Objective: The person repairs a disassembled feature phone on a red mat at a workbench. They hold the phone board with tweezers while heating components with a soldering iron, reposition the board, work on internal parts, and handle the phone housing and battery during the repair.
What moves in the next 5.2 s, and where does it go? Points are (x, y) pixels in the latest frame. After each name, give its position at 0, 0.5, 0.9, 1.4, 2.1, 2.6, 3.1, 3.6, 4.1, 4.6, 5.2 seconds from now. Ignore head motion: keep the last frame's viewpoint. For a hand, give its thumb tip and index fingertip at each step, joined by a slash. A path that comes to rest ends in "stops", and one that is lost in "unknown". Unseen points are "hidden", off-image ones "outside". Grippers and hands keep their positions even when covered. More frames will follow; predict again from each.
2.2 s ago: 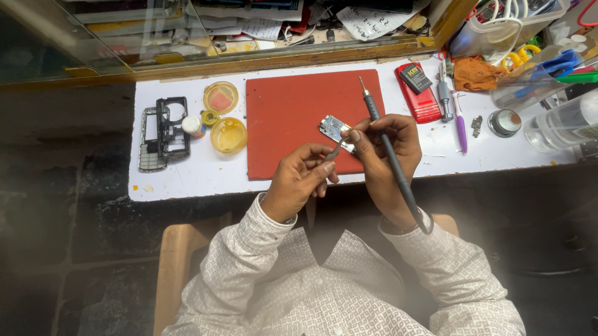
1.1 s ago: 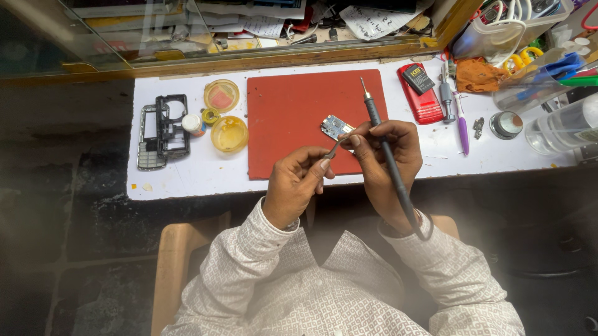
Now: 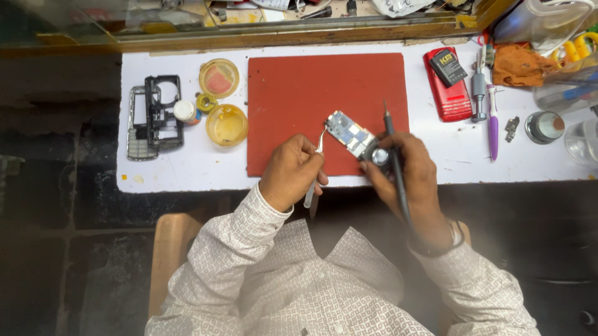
black soldering iron: (395, 163) (397, 154) (381, 148) (372, 149) (376, 151) (374, 149) (379, 149) (381, 154) (381, 161) (379, 167) (378, 166)
right hand: (366, 163)/(387, 144) (385, 152)/(385, 140) (367, 143)/(364, 131) (357, 143)/(355, 132) (360, 144)/(359, 135) (361, 145)/(359, 135) (364, 145)/(364, 133) (375, 149)/(377, 138) (370, 154)/(374, 146) (365, 157)/(365, 148) (364, 157)/(364, 149)

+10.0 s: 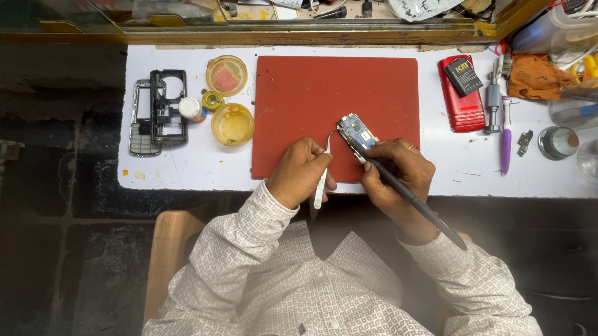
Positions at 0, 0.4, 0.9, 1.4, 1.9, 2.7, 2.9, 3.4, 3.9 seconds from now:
curved metal tweezers: (324, 170) (324, 170) (325, 169) (324, 169) (326, 168) (325, 169) (325, 169) (313, 167) (306, 141)
left hand: (326, 154)/(323, 159) (326, 153)/(324, 158) (327, 153)/(324, 158) (328, 152)/(324, 157) (328, 152)/(324, 158) (327, 153)/(324, 157) (327, 154)/(324, 157) (322, 152)/(317, 155) (312, 144)/(317, 135)

